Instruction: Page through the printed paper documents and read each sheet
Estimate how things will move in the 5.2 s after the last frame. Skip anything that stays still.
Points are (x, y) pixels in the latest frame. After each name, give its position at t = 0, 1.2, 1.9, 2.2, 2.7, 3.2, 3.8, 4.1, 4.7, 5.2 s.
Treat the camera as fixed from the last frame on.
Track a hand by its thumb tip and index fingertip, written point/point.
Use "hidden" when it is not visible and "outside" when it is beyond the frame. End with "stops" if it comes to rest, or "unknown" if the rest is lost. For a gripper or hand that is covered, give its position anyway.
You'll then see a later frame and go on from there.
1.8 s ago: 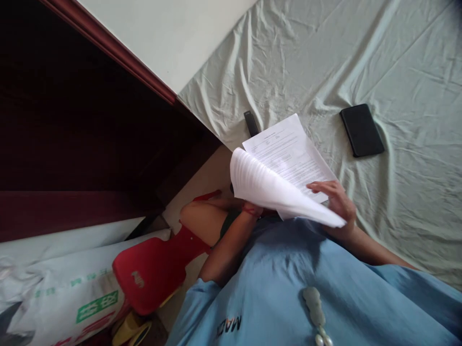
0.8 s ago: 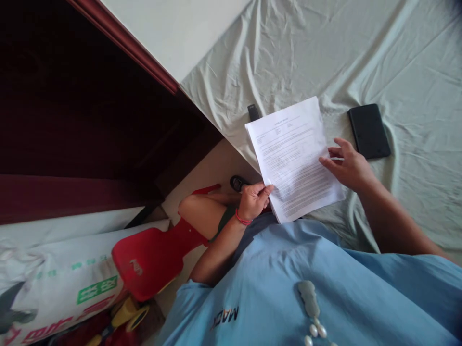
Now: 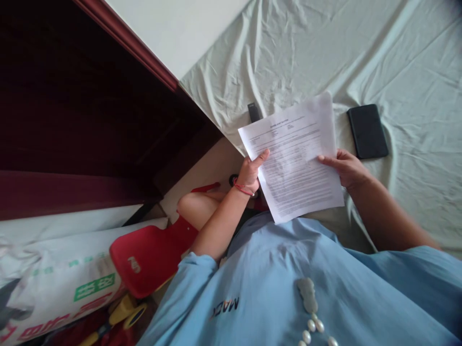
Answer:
stack of printed paper sheets: (296, 160) (304, 181) (306, 178) (306, 178) (307, 178) (307, 179) (301, 173) (302, 177) stops
left hand: (269, 149)/(270, 145) (277, 148)/(283, 150) (277, 160)/(275, 166) (275, 161)/(273, 172) (276, 164)/(273, 174) (277, 165)/(273, 175) (270, 189)/(267, 199) (275, 198)/(273, 206) (268, 185)/(269, 189) (277, 162)/(277, 174)
right hand: (317, 157)/(316, 161) (280, 139)/(272, 135) (284, 129)/(286, 136) (285, 130)/(286, 136) (284, 129)/(284, 135) (286, 131)/(283, 138) (289, 123)/(287, 129) (283, 129)/(283, 134) (279, 134)/(277, 139) (316, 123)/(318, 102)

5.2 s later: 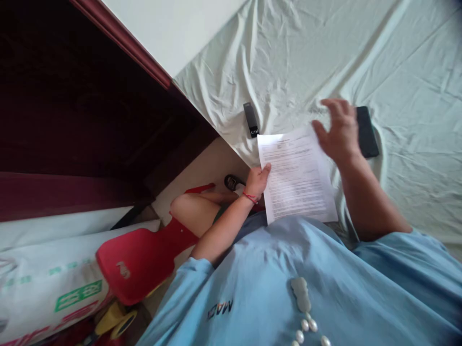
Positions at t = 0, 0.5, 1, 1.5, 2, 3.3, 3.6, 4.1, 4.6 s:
black smartphone: (366, 132) (358, 129) (351, 133) (336, 135) (334, 134) (337, 140) stops
right hand: (311, 124)/(313, 103) (343, 149)/(388, 126) (336, 149)/(369, 139) (324, 152)/(348, 142) (321, 143)/(343, 134) (345, 149)/(340, 150) (330, 156)/(327, 153) (367, 143)/(364, 147) (346, 148)/(343, 147)

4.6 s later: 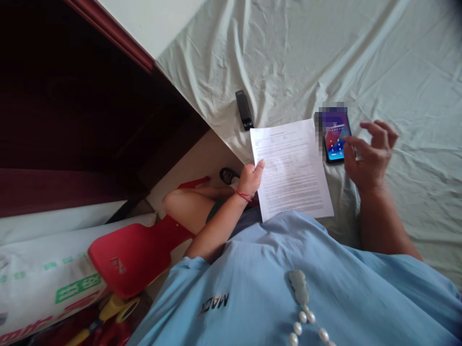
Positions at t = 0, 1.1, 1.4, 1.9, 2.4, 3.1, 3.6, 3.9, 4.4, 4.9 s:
black smartphone: (336, 135) (336, 135) (336, 135) (336, 135) (336, 132) (344, 125) stops
left hand: (266, 158)/(264, 173) (265, 159)/(265, 172) (265, 158)/(263, 173) (265, 158)/(264, 172) (267, 158)/(263, 173) (266, 157)/(265, 172) (264, 159)/(267, 169) (262, 157)/(265, 171) (259, 160)/(263, 169) (271, 151)/(266, 155)
right hand: (345, 144)/(342, 142) (331, 148)/(329, 143) (331, 148)/(329, 144) (347, 146)/(344, 139) (322, 163)/(362, 132) (310, 146)/(305, 136) (268, 134)/(257, 129) (269, 134)/(260, 126) (267, 128)/(264, 133) (271, 128)/(268, 134)

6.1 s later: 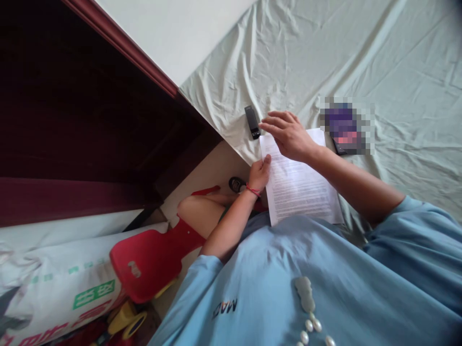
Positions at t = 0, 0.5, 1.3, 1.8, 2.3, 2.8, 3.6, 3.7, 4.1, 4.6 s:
stack of printed paper sheets: (300, 177) (300, 179) (299, 180) (300, 181) (293, 176) (289, 168) (291, 169) (291, 168) (292, 168) (288, 171)
left hand: (271, 152)/(273, 168) (269, 154)/(272, 169) (269, 156)/(270, 171) (265, 146)/(260, 160) (257, 149)/(254, 149) (254, 142)/(249, 142) (254, 142)/(254, 142) (253, 142)/(253, 142) (255, 143)/(251, 145) (262, 153)/(254, 161)
right hand: (274, 138)/(255, 134) (269, 139)/(256, 137) (266, 140)/(257, 141) (262, 140)/(262, 148) (265, 134)/(265, 141) (262, 128)/(263, 134) (265, 134)/(249, 134) (265, 135)/(249, 134) (264, 134)/(250, 134) (268, 130)/(251, 124)

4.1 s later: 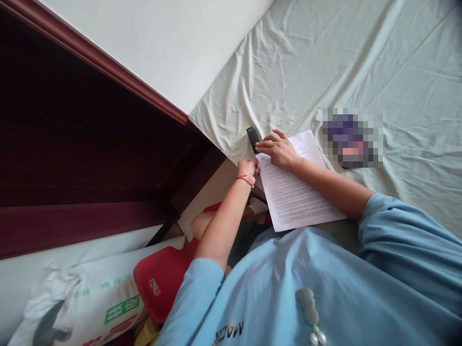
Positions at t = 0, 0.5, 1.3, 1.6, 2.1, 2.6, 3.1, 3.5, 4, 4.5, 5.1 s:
stack of printed paper sheets: (298, 183) (294, 185) (287, 182) (288, 183) (286, 177) (284, 181) (290, 180) (289, 187) (294, 191) (294, 188) (291, 186)
left hand: (259, 160)/(254, 163) (266, 169)/(259, 179) (254, 188)/(249, 198) (253, 188)/(252, 187) (277, 198)/(270, 187) (273, 193)/(268, 188) (276, 199)/(277, 196) (258, 184)/(258, 172) (259, 162)/(253, 156) unknown
right hand: (266, 151)/(253, 152) (270, 147)/(254, 143) (292, 164)/(292, 143) (303, 170)/(302, 167) (309, 167)/(301, 168) (308, 164)/(301, 170) (306, 167)/(303, 164) (302, 169)/(300, 170) (302, 169)/(300, 172) (304, 166)/(303, 169) (304, 164)/(303, 170)

